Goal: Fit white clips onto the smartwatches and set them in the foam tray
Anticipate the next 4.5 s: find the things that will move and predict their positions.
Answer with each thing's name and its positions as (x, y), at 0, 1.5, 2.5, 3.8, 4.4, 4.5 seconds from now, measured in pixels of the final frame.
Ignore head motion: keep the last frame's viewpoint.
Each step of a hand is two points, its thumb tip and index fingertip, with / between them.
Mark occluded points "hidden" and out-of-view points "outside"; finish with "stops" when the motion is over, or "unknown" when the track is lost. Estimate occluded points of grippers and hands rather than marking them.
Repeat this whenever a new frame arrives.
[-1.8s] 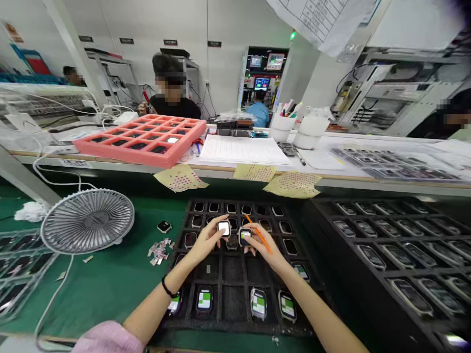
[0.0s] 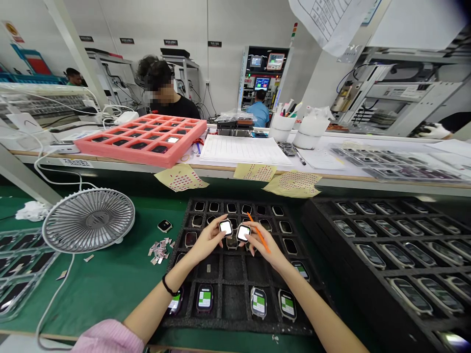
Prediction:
orange pry stick: (259, 233) (261, 233) (262, 233) (253, 244) (255, 247) (255, 247)
silver smartwatch: (225, 227) (222, 236) (222, 233) (231, 244) (234, 247) (234, 247)
silver smartwatch: (243, 232) (251, 239) (249, 235) (239, 243) stops
left hand: (229, 231)/(229, 215) (229, 227)/(230, 229) (226, 226)/(229, 226) (233, 250)/(241, 233) (231, 253)/(245, 236) (231, 253)/(245, 236)
right hand: (245, 235)/(244, 226) (246, 233)/(247, 233) (245, 235)/(246, 229) (238, 246)/(230, 235) (234, 252)/(230, 232) (234, 252)/(230, 232)

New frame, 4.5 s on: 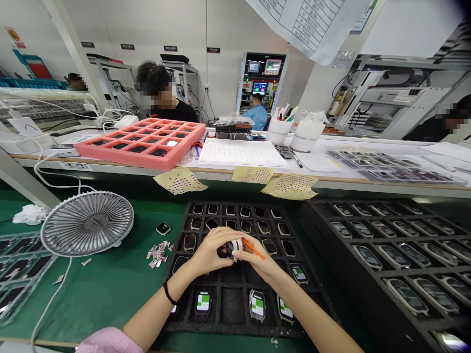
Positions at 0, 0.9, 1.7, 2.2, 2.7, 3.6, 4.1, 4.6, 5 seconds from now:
orange pry stick: (253, 249) (267, 251) (266, 251) (266, 254) (265, 254) (253, 247) stops
silver smartwatch: (233, 249) (224, 241) (224, 241) (226, 242) (226, 242) (232, 251) stops
silver smartwatch: (239, 247) (232, 239) (232, 240) (233, 241) (234, 241) (240, 250) stops
left hand: (229, 255)/(243, 238) (222, 248)/(233, 227) (223, 249)/(233, 229) (223, 250)/(234, 229) (225, 250)/(235, 229) (235, 257)/(244, 241) stops
right hand: (233, 254)/(228, 234) (266, 238)/(247, 254) (261, 236)/(245, 255) (260, 239)/(243, 257) (260, 239)/(244, 258) (236, 257)/(250, 248) (236, 253)/(250, 247) stops

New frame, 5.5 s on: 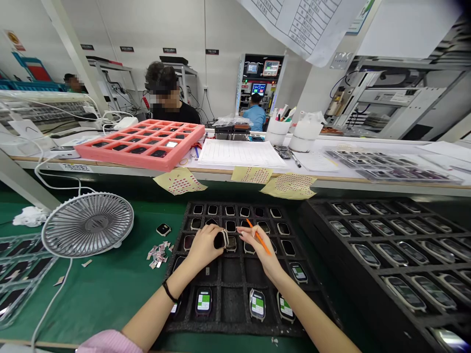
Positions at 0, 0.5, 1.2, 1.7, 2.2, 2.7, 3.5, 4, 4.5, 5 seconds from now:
orange pry stick: (258, 237) (259, 248) (256, 248) (256, 249) (254, 240) (257, 241) (258, 238) (258, 238) (254, 245) (254, 245)
silver smartwatch: (220, 239) (227, 247) (228, 250) (227, 250) (223, 243) (218, 238) (210, 231) (210, 231) (216, 234) (216, 234)
silver smartwatch: (225, 238) (233, 247) (234, 249) (232, 249) (228, 242) (223, 235) (215, 229) (215, 229) (221, 232) (221, 233)
left hand: (219, 247)/(225, 231) (236, 252)/(239, 231) (236, 256)/(242, 233) (238, 256)/(241, 233) (231, 247)/(235, 227) (228, 243)/(227, 225) (216, 229)/(216, 222) (216, 229)/(216, 222) (226, 236)/(224, 223) (228, 237)/(226, 224)
right hand: (245, 232)/(254, 239) (238, 246)/(249, 247) (239, 248)/(248, 247) (238, 248)/(248, 246) (240, 237)/(250, 243) (243, 235)/(252, 242) (245, 232)/(253, 241) (245, 232)/(251, 241) (250, 236)/(237, 247) (251, 235)/(237, 247)

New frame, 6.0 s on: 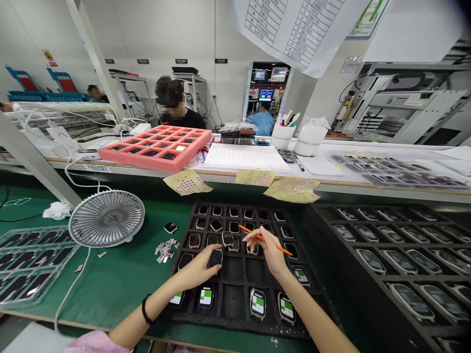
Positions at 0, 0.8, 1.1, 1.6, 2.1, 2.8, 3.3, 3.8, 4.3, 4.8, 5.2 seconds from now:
silver smartwatch: (216, 257) (225, 238) (226, 233) (226, 236) (226, 237) (227, 237) (221, 228) (221, 231) (225, 235) stops
left hand: (219, 266)/(224, 246) (228, 246)/(227, 234) (232, 246)/(226, 228) (231, 250)/(227, 230) (232, 252)/(227, 232) (233, 250)/(228, 232) (227, 231)/(225, 223) (228, 235)/(227, 226) (234, 244)/(233, 227) stops
right hand: (261, 228)/(248, 240) (258, 229)/(250, 232) (254, 231)/(247, 241) (254, 232)/(245, 241) (253, 231)/(245, 242) (252, 230)/(244, 241) (257, 227)/(247, 238) (252, 231)/(244, 242) stops

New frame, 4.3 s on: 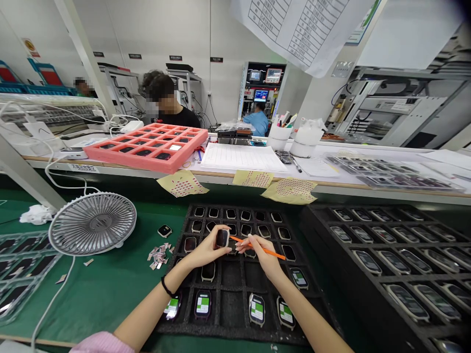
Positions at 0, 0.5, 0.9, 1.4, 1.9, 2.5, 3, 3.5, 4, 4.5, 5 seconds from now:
orange pry stick: (258, 247) (257, 247) (257, 248) (307, 264) (310, 273) (308, 259) (260, 235) (257, 239) stops
silver smartwatch: (222, 238) (222, 238) (222, 239) (230, 272) stops
purple smartwatch: (172, 308) (172, 308) (172, 308) hidden hidden (189, 284) (229, 233) (227, 239) stops
dark smartwatch: (300, 279) (300, 279) (300, 279) (300, 279) (299, 279) (292, 262) (245, 238) (243, 242) stops
left hand: (232, 249)/(231, 231) (232, 249)/(231, 231) (231, 250)/(231, 230) (234, 282)/(236, 262) unknown
right hand: (249, 235)/(241, 246) (248, 237)/(241, 246) (248, 236)/(241, 247) (297, 255)/(296, 268) (299, 264)/(294, 272) (293, 250)/(284, 251) (245, 239)/(242, 230) (243, 244)/(241, 236) (246, 239)/(241, 236) (244, 243)/(240, 237) (244, 243)/(241, 238)

